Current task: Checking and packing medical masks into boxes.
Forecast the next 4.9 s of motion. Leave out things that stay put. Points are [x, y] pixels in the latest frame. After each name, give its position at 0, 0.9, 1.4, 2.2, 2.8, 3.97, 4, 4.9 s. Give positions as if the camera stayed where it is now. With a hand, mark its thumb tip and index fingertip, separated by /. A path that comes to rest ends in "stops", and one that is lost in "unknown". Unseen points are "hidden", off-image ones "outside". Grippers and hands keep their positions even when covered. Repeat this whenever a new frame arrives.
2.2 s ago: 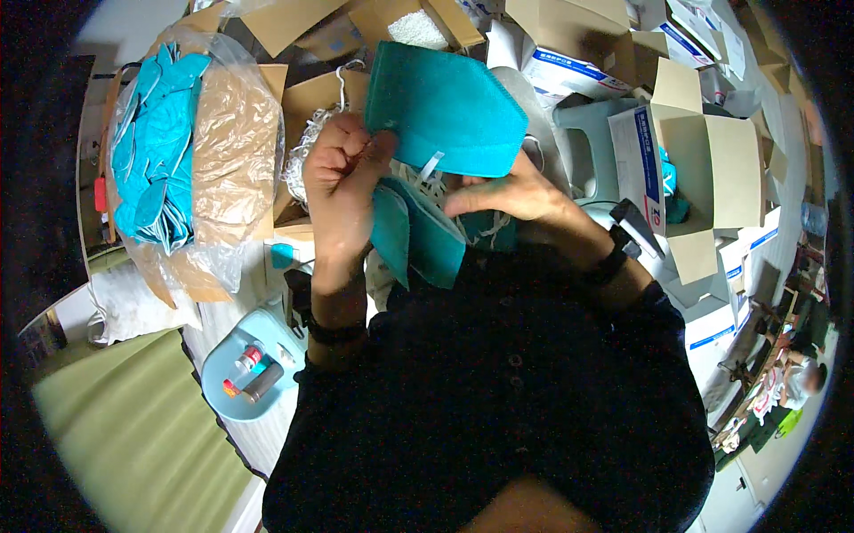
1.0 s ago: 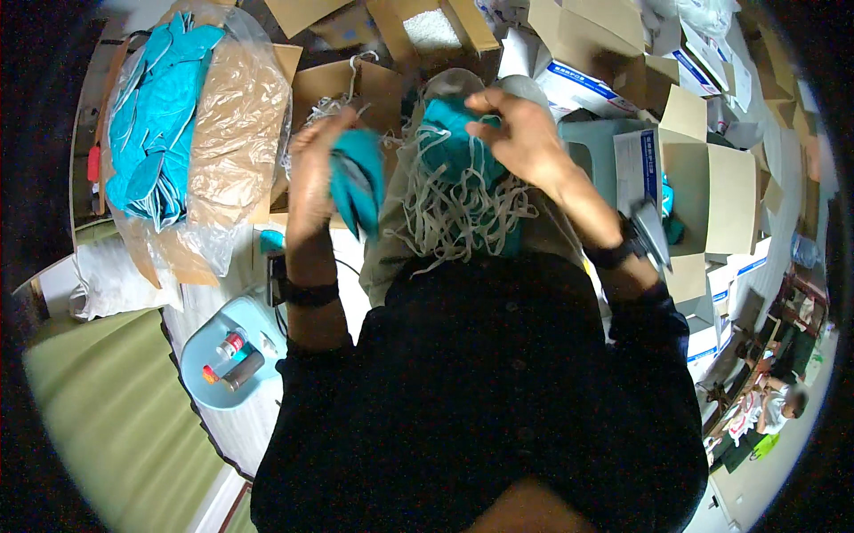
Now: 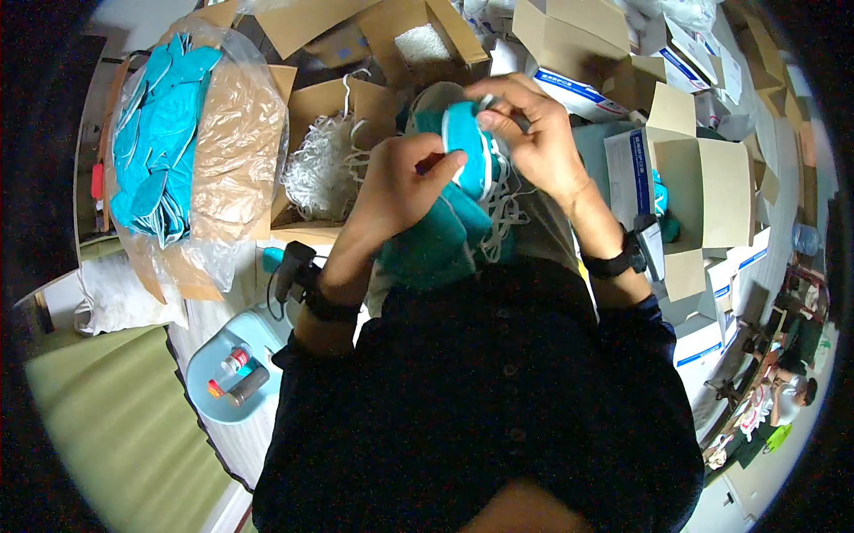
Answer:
bunch of teal masks: [434, 243] [450, 233] [447, 241] [417, 244] [427, 252] [414, 214] [413, 215] [390, 228]
teal folded mask: [467, 147] [436, 119] [418, 139] [424, 124] [463, 120] [407, 131] [406, 131] hidden
left hand: [462, 164]/[441, 170] [425, 158]/[412, 175] [427, 166]/[419, 148] [415, 150]/[424, 147] [421, 160]/[422, 145] [368, 145]/[368, 139] [368, 146]/[368, 140] [403, 159]/[403, 162]
right hand: [484, 115]/[481, 103] [518, 122]/[514, 116] [479, 147]/[476, 147] [479, 133]/[473, 129] [487, 113]/[484, 115] [461, 202]/[464, 202] [462, 202]/[465, 201] [441, 161]/[450, 155]

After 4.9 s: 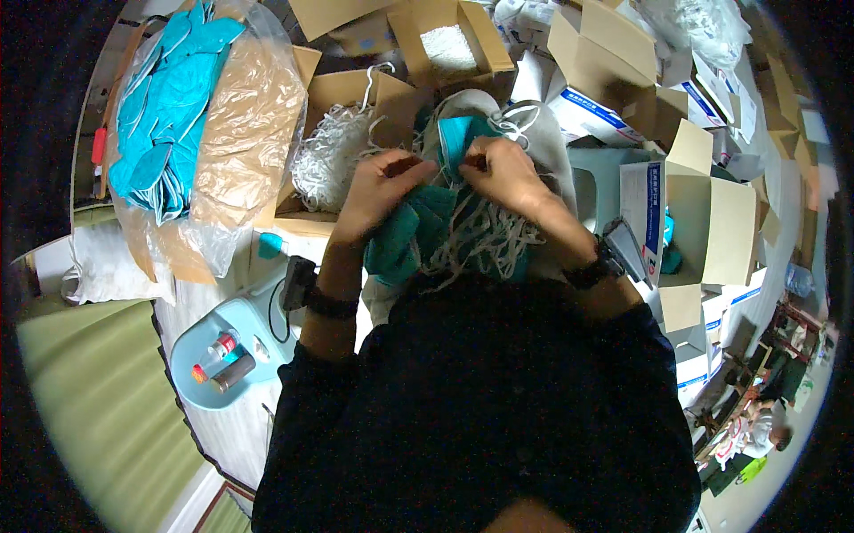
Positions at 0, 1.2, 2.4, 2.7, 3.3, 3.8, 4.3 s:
bunch of teal masks: [407, 233] [412, 286] [433, 242] [434, 235] [430, 241] [381, 229] [422, 154]
teal folded mask: [460, 144] [411, 160] [443, 134] [448, 134] [455, 147] [411, 126] hidden
left hand: [430, 164]/[428, 167] [417, 192]/[416, 170] [429, 173]/[433, 170] [429, 170]/[430, 172] [422, 175]/[426, 171] [375, 150]/[381, 149] [345, 90]/[392, 93]
right hand: [464, 169]/[474, 165] [545, 138]/[542, 137] [527, 133]/[531, 130] [481, 202]/[469, 188] [522, 229]/[523, 228] [520, 232]/[512, 207] [446, 173]/[450, 151]

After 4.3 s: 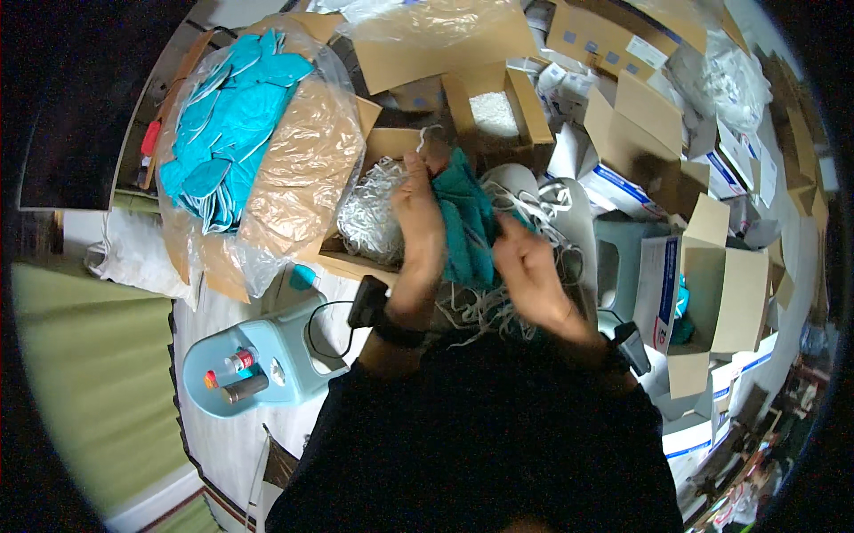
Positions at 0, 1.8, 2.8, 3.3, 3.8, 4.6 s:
teal folded mask: hidden [496, 205] [488, 207] [493, 226] [484, 228] [477, 224]
left hand: [406, 157]/[445, 165] [490, 221]/[482, 227] [483, 233]/[471, 215] [474, 234]/[474, 216] [479, 247]/[457, 227] [474, 234]/[468, 249]
right hand: [485, 244]/[490, 225] [503, 249]/[511, 244] [501, 251]/[510, 245] [533, 236]/[530, 230] [501, 251]/[499, 255] [490, 260]/[494, 250]

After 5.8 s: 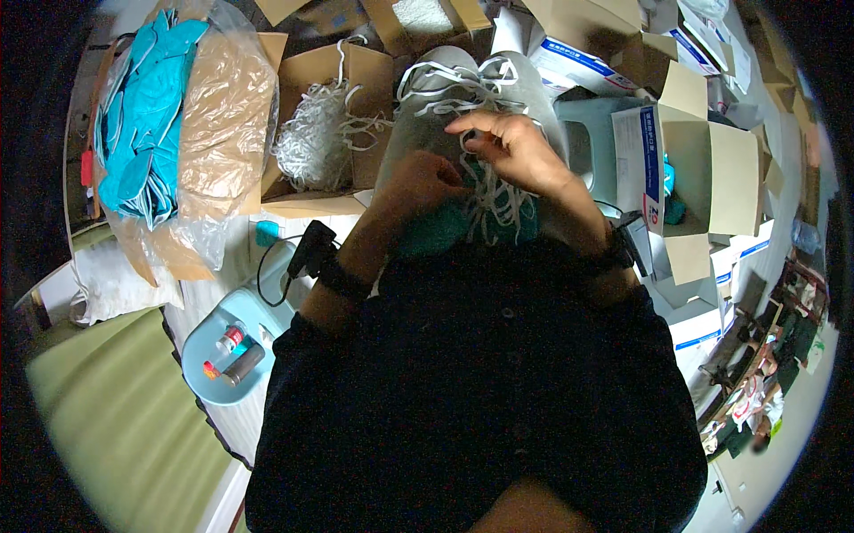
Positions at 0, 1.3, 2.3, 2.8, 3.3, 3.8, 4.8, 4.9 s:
teal folded mask: [427, 233] [447, 207] [445, 207] [449, 208] [401, 184] [423, 192] [375, 202] [307, 187]
teal folded mask: hidden [460, 84] [447, 92] [449, 117] [409, 94] [421, 89] [400, 143] [314, 122]
left hand: [465, 194]/[455, 185] [429, 136]/[421, 131] [426, 133]/[421, 116] [434, 152]/[427, 147] [372, 113]/[384, 119] [396, 118]/[409, 126] [358, 130]/[362, 124] [281, 134]/[287, 128]
right hand: [474, 142]/[459, 128] [447, 144]/[440, 136] [453, 149]/[452, 138] [492, 111]/[491, 109] [501, 94]/[503, 82] [457, 149]/[454, 135] [451, 160]/[439, 164] [478, 149]/[459, 153]

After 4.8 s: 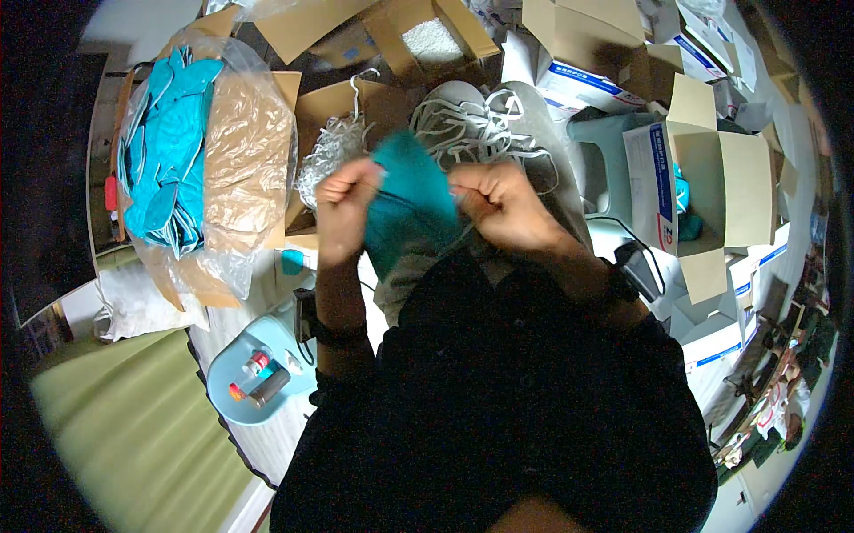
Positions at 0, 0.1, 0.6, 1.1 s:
teal folded mask: [394, 240] [329, 224] [405, 235] [326, 240]
teal folded mask: [414, 184] [332, 162] [420, 202] [327, 198]
left hand: [374, 171]/[378, 165] [302, 174]/[307, 168] [373, 153]/[403, 177] [278, 188]/[309, 186]
right hand: [463, 200]/[451, 205] [487, 189]/[469, 195] [438, 198]/[435, 198] [489, 179]/[481, 155]

